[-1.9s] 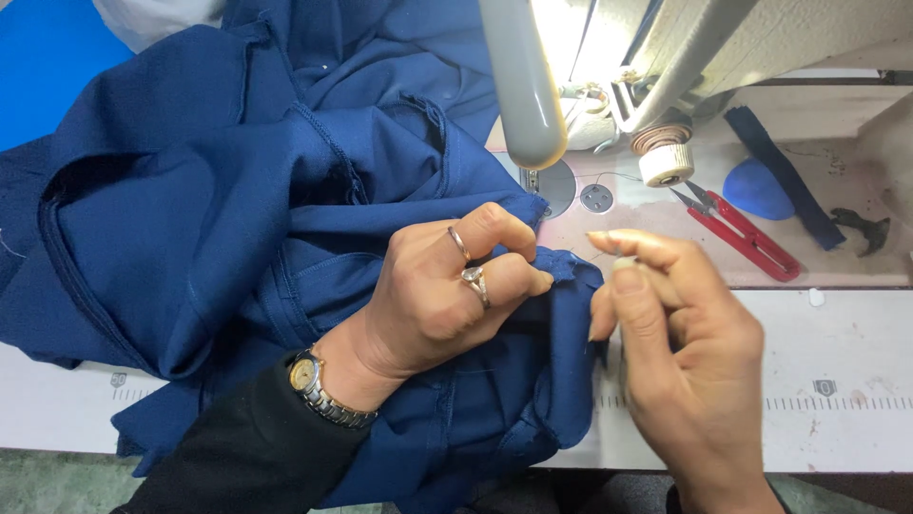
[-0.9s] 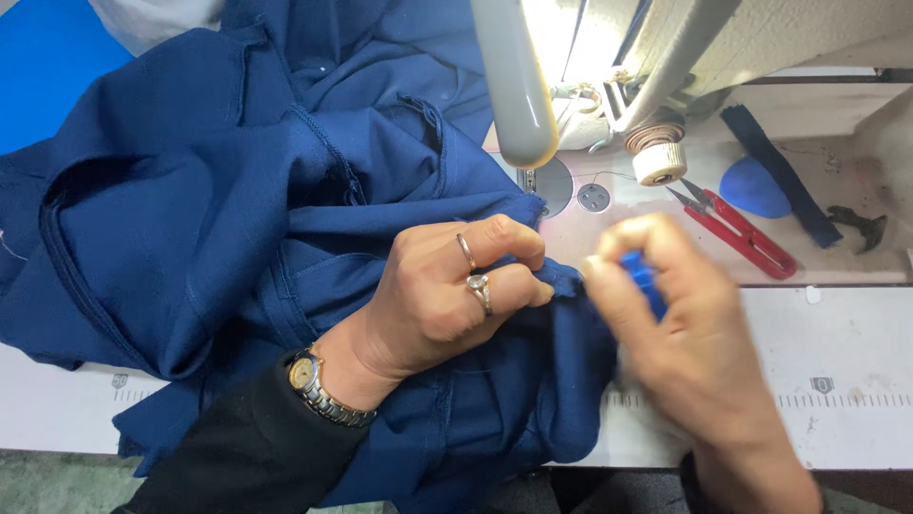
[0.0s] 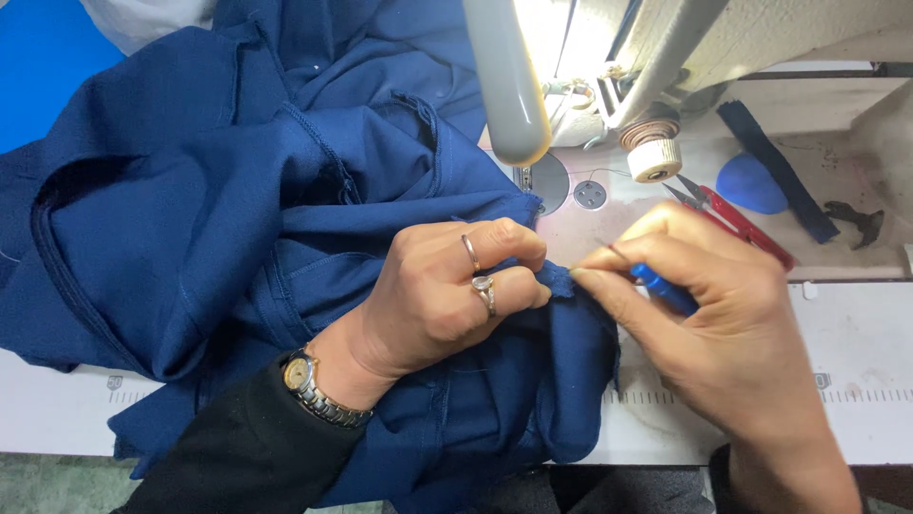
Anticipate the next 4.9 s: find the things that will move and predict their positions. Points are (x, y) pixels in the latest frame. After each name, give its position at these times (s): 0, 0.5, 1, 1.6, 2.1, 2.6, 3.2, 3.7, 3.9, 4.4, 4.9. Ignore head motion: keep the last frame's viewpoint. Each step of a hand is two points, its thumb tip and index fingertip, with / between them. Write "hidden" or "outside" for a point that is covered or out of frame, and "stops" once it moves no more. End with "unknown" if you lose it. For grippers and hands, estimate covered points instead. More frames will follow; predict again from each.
navy blue garment: (282, 236) (281, 235) (281, 236) (277, 231) (275, 235) (275, 231) (297, 253) (328, 263) (327, 264) (322, 259) (326, 270)
blue-handled seam ripper: (660, 287) (762, 262) (675, 288) (723, 265) (706, 267) (708, 259) (796, 338) stops
left hand: (546, 271)/(529, 292) (541, 260)/(526, 289) (540, 266)/(534, 293) (545, 269)/(523, 284) (550, 271)/(515, 289) (518, 258)/(513, 273) (538, 279)/(539, 238) (368, 202)/(392, 183) (383, 251)/(358, 185) (315, 173)/(334, 118) (345, 229)/(363, 222)
right hand: (580, 273)/(585, 275) (690, 231)/(699, 252) (599, 286)/(619, 299) (660, 251)/(679, 272) (639, 248)/(648, 262) (692, 266)/(686, 228) (575, 296)/(566, 279) (613, 294)/(616, 302) (626, 296)/(634, 307) (607, 301)/(615, 313) (609, 298)/(608, 299)

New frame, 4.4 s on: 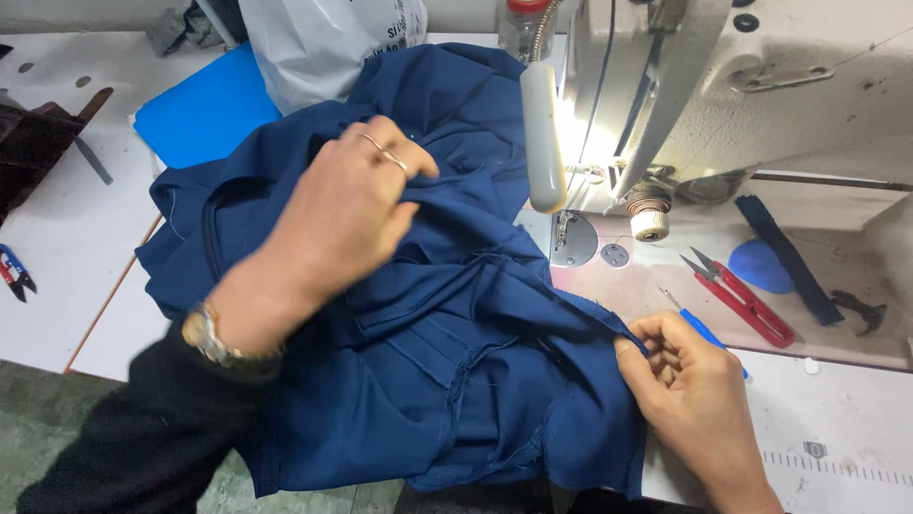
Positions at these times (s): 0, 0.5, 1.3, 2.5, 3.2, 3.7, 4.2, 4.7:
navy blue garment: (399, 271) (401, 279) (402, 282) (387, 262) (370, 251) (367, 233) (367, 222) (373, 211)
left hand: (408, 209)/(429, 174) (423, 249)/(436, 247) (395, 256)/(417, 253) (533, 359)/(559, 361) (458, 191)/(447, 83) (513, 392)/(504, 402) (526, 252)/(530, 239) (537, 281)/(541, 273)
right hand: (620, 345)/(626, 356) (623, 343)/(622, 343) (611, 354)/(603, 347) (605, 493)/(587, 501) (533, 282)/(521, 282) (560, 305)/(541, 285) (562, 304)/(542, 278) (578, 283)/(548, 273)

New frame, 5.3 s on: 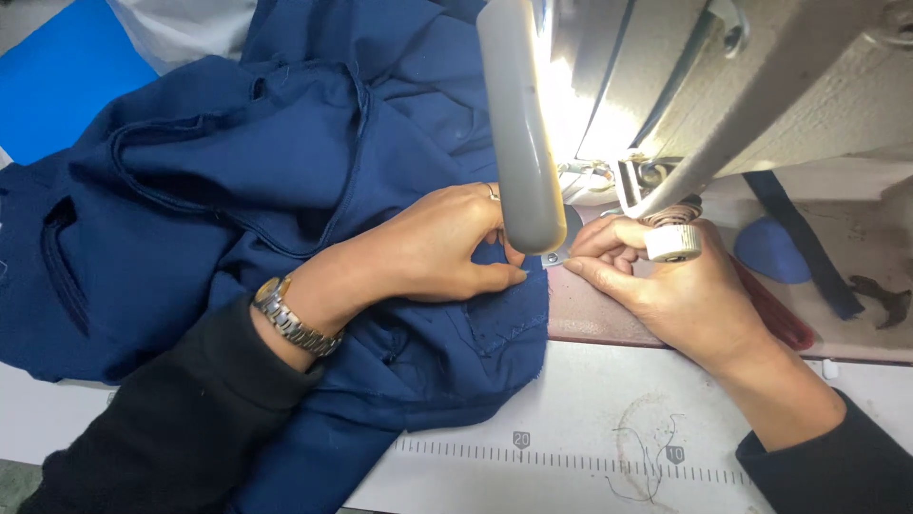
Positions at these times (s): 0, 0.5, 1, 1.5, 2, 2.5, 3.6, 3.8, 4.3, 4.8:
navy blue garment: (285, 221) (285, 232) (279, 241) (285, 240) (289, 237) (288, 236) (286, 237) (287, 235) (292, 238) (310, 205)
left hand: (518, 277)/(516, 267) (519, 310)/(512, 257) (522, 316)/(510, 264) (507, 283)/(506, 292) (516, 287)/(503, 289) (507, 285)/(497, 298) (514, 296)/(497, 294) (513, 293)/(496, 297) (518, 290)/(491, 264) (542, 254)/(523, 230)
right hand: (576, 265)/(573, 275) (579, 266)/(549, 252) (589, 276)/(540, 278) (581, 296)/(524, 286) (583, 291)/(528, 282) (587, 291)/(529, 278) (572, 298)/(532, 284) (580, 297)/(528, 276) (581, 292)/(536, 284) (595, 276)/(535, 261)

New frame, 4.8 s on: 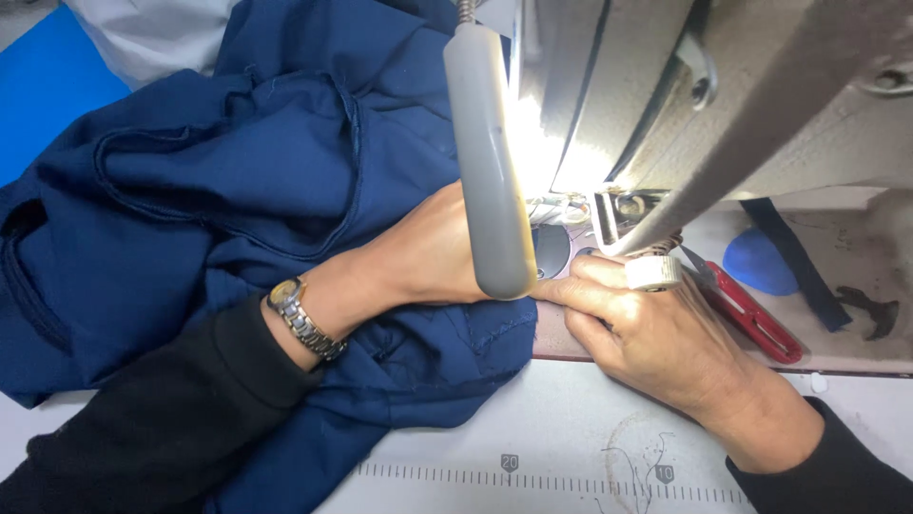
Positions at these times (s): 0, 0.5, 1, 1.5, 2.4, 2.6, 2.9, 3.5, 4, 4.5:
left hand: (526, 272)/(506, 248) (538, 429)/(528, 317) (533, 383)/(528, 305) (522, 382)/(529, 302) (522, 367)/(526, 312) (526, 347)/(521, 313) (526, 346)/(510, 322) (527, 339)/(510, 313) (525, 338)/(517, 307) (526, 336)/(517, 316)
right hand: (579, 294)/(519, 280) (562, 298)/(527, 291) (580, 292)/(518, 280) (601, 271)/(551, 271) (574, 281)/(557, 272) (573, 269)/(550, 274) (584, 252)/(578, 253) (567, 298)/(566, 312) (567, 300)/(583, 321) (569, 297)/(569, 307)

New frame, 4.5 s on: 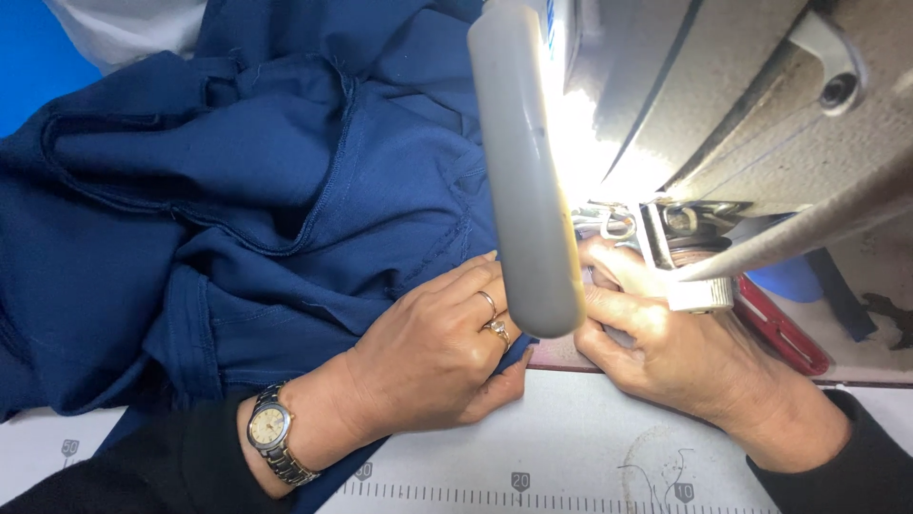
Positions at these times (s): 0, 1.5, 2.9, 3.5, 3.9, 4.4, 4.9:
left hand: (538, 347)/(528, 325) (549, 328)/(508, 318) (556, 325)/(522, 306) (558, 324)/(514, 311) (549, 325)/(510, 314) (551, 325)/(514, 309) (553, 325)/(520, 306)
right hand: (582, 303)/(582, 313) (576, 290)/(576, 298) (594, 280)/(567, 272) (593, 281)/(595, 297) stops

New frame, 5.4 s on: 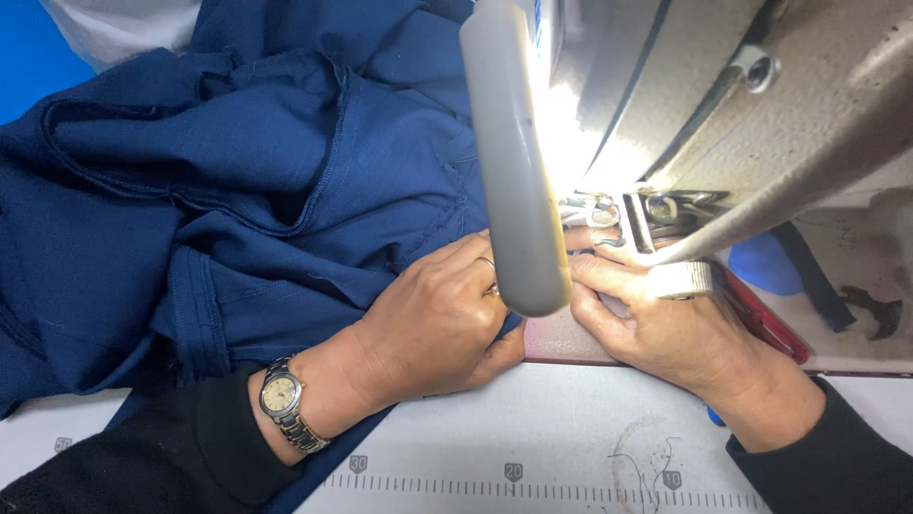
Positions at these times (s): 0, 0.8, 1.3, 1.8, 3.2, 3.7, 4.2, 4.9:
left hand: (537, 322)/(497, 310) (535, 323)/(501, 304) (528, 324)/(491, 308) (530, 322)/(496, 303) (515, 324)/(522, 267) (516, 319)/(523, 267) stops
right hand: (580, 279)/(582, 291) (590, 267)/(562, 260) (568, 276)/(560, 276) (568, 278)/(567, 281) unknown

